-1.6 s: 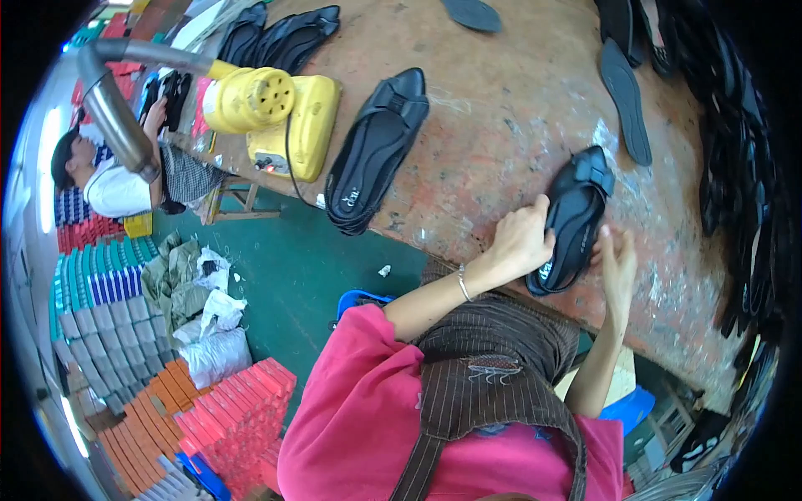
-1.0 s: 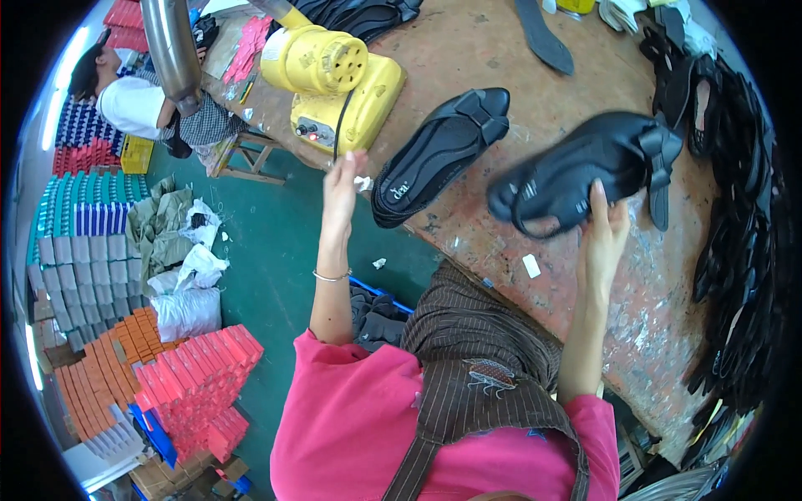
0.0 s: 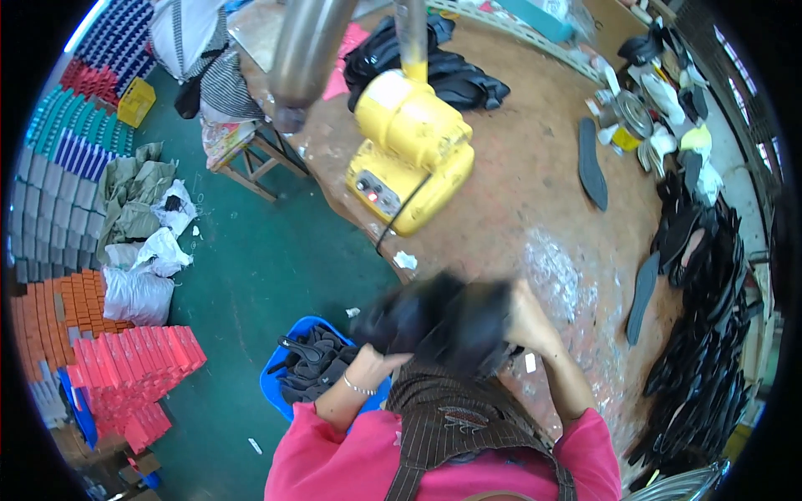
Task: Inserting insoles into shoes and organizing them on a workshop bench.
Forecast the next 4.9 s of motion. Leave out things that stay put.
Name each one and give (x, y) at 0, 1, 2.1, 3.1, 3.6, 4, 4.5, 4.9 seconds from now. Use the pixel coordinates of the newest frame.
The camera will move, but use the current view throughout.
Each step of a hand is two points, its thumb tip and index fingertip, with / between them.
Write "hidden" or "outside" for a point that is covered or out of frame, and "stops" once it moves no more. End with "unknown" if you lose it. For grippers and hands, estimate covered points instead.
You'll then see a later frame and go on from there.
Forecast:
nested black bow shoes: (457, 326) (392, 237) (345, 270) (288, 254) (305, 287) (444, 390) (547, 297) (542, 105)
nested black bow shoes: (401, 319) (320, 238) (297, 255) (334, 225) (353, 262) hidden hidden hidden
left hand: (408, 297)/(435, 290) (283, 237)/(285, 210) (297, 270)/(327, 249) (345, 268)/(388, 267) (390, 293)/(432, 304) (454, 336)/(469, 357) (527, 349)/(516, 280) (542, 136)/(529, 120)
right hand: (488, 317)/(467, 296) (398, 258)/(376, 231) (355, 288)/(352, 237) (506, 287)/(497, 277) (525, 285)/(515, 275) (501, 374)/(463, 335) (537, 347)/(547, 323) (626, 320)/(636, 310)

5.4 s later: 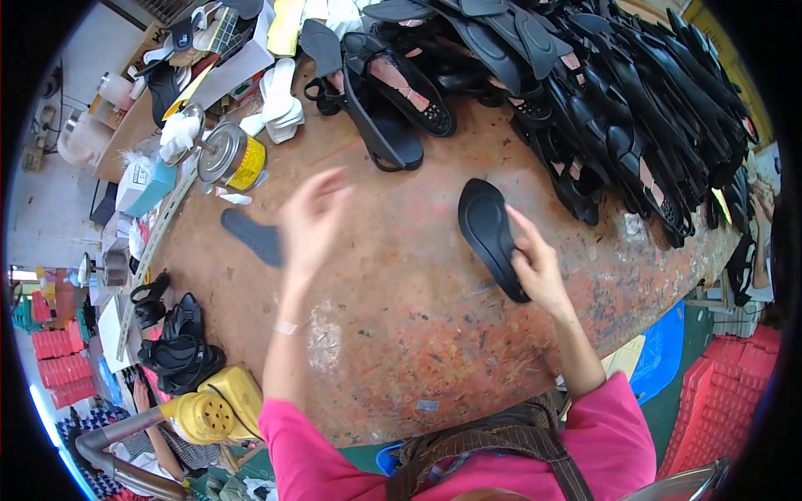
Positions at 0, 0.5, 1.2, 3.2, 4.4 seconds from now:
black insole: (491, 235) (609, 331) (444, 402) (438, 384) (438, 378)
black slingback bow shoe: (401, 85) (443, 196) (393, 404) (427, 350) (426, 340)
left hand: (337, 191)/(327, 167) (409, 216)/(410, 231) (370, 407)/(355, 394) (483, 407)/(465, 390) (467, 399)/(457, 382)
right hand: (515, 258)/(509, 217) (610, 315)/(596, 297) (438, 410)/(421, 402) (453, 388)/(441, 379) (427, 353)/(417, 323)

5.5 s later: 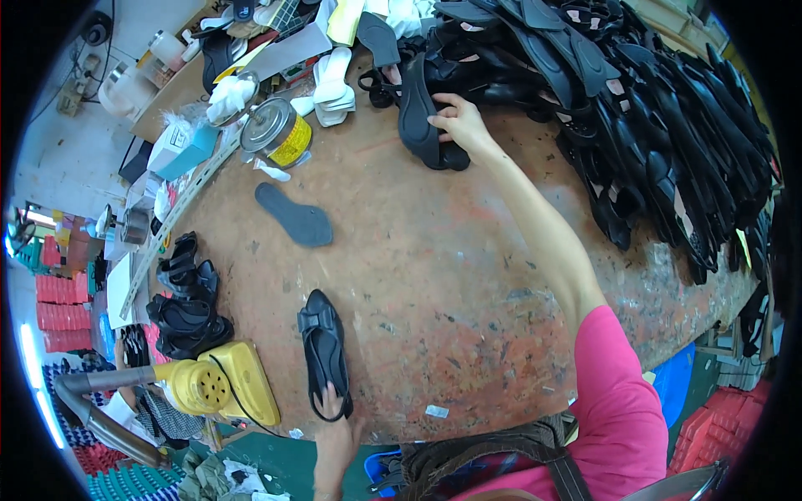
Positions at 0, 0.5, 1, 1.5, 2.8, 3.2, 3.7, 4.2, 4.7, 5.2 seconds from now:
black insole: (417, 113) (561, 268) (528, 285) (567, 338) (503, 391) (481, 389) (484, 385) (472, 374) (495, 394) (495, 361)
black slingback bow shoe: (441, 140) (429, 123) (436, 124) (439, 123) (446, 392) (447, 387) (459, 390) (477, 368) (493, 349) (490, 343)
left hand: (356, 416)/(338, 398) (434, 131)/(421, 151) (438, 127)/(429, 132) (438, 117)/(436, 125) (397, 410)/(388, 391) (423, 399)/(405, 384) (412, 385)/(409, 383) (435, 404)/(432, 407) (506, 440)/(502, 418) (501, 435)/(499, 414)
right hand: (432, 118)/(437, 102) (583, 263)/(579, 247) (544, 309)/(551, 269) (575, 336)/(555, 311) (486, 408)/(473, 396) (452, 403)/(439, 392) (456, 412)/(429, 405) (491, 355)/(489, 336) (497, 414)/(486, 403) (491, 372)/(489, 340)

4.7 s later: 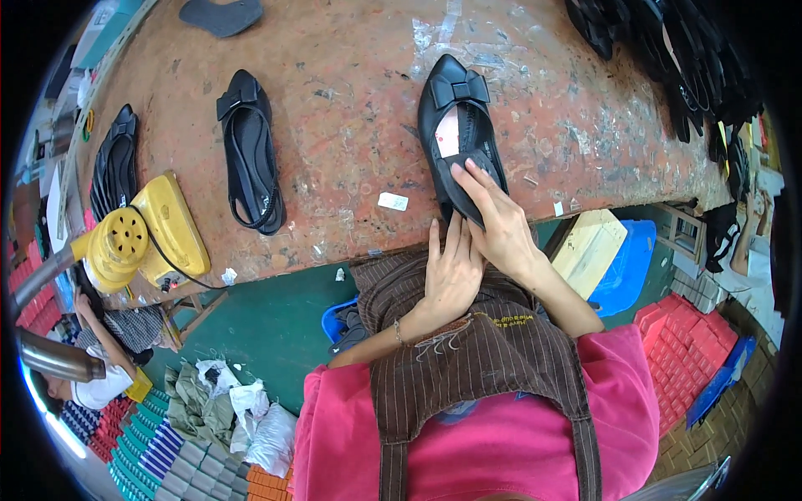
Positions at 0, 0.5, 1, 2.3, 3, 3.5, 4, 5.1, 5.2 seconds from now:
black insole: (466, 188) (462, 151) (462, 170) (458, 149) (247, 161) (201, 194) stops
black slingback bow shoe: (459, 132) (455, 126) (454, 129) (456, 133) (245, 148) (200, 181) stops
black slingback bow shoe: hidden hidden hidden hidden outside outside (440, 10) stops
black slingback bow shoe: hidden hidden hidden hidden hidden hidden (325, 68) (258, 56) (258, 69)
left hand: (481, 257)/(475, 226) (475, 250)/(471, 222) (475, 248)/(472, 222) (440, 171)/(421, 181) (230, 192)/(221, 196) (237, 201)/(227, 183) (190, 216)/(172, 211) (307, 102)/(262, 63) (353, 86)/(333, 43)
right hand: (471, 212)/(457, 191) (459, 157)/(455, 113) (461, 155)/(451, 107) (482, 13)/outside outside outside (463, 117)/(444, 107) outside outside

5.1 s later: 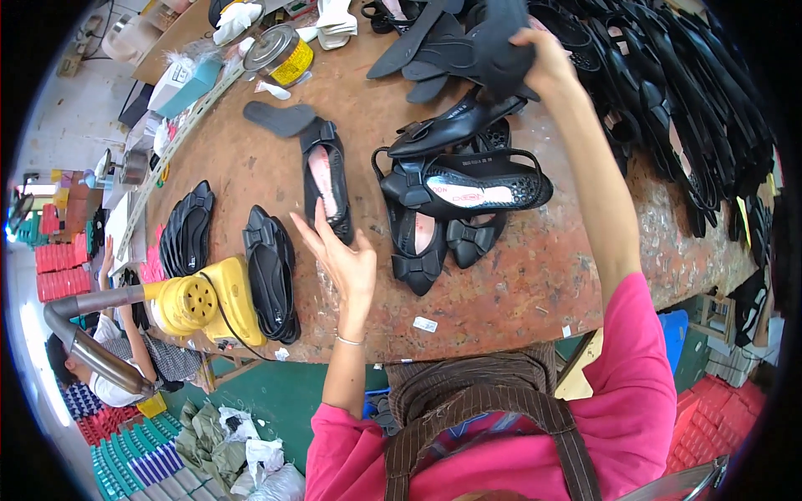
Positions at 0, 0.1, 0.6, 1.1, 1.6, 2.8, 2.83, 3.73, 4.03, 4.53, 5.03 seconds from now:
black slingback bow shoe: (466, 184) (466, 184) (508, 305) (465, 320) (425, 326) (435, 328) (435, 327) (500, 296) (507, 283) stops
black insole: (501, 44) (561, 84) (584, 221) (563, 268) (465, 332) (437, 328) (438, 328) (494, 332) (499, 326) (496, 318) (496, 317)
left hand: (364, 233)/(329, 198) (401, 230)/(386, 196) (463, 292)/(474, 292) (391, 334)/(390, 317) (389, 332)/(387, 310) (408, 321)/(392, 309) (407, 320)/(393, 310) (495, 372)/(487, 368) (492, 376)/(492, 356) (493, 376)/(495, 354) (494, 373)/(496, 350)
right hand: (512, 43)/(503, 35) (579, 103)/(564, 84) (585, 238)/(602, 214) (571, 285)/(575, 243) (459, 338)/(443, 326) (440, 335)/(422, 319) (439, 338)/(419, 324) (515, 310)/(523, 298) (495, 337)/(488, 305) (494, 327)/(490, 291) (496, 309)/(495, 274)

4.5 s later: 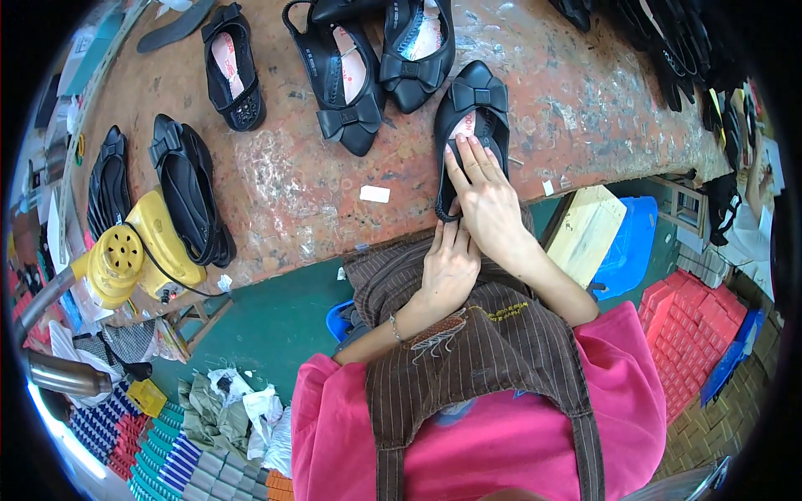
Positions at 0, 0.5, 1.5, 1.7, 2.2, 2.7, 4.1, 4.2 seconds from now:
black slingback bow shoe: (472, 135) (474, 133) (473, 136) (475, 127) (475, 142) (129, 182) (162, 201) (162, 201)
black slingback bow shoe: (351, 8) (351, 8) (351, 8) (351, 8) (351, 8) (351, 8) outside outside
black insole: hidden hidden hidden hidden outside outside (632, 172) (625, 168)
left hand: (473, 252)/(470, 225) (474, 248)/(471, 221) (471, 243)/(472, 208) (472, 239)/(474, 200) (445, 164)/(428, 168) (134, 203)/(135, 205) (398, 14)/(371, 7) (387, 17)/(362, 12)
right hand: (463, 189)/(452, 146) (463, 168)/(455, 126) (465, 139)/(461, 100) (464, 119)/(465, 108) outside outside (618, 171)/(611, 151) (610, 167)/(602, 143)

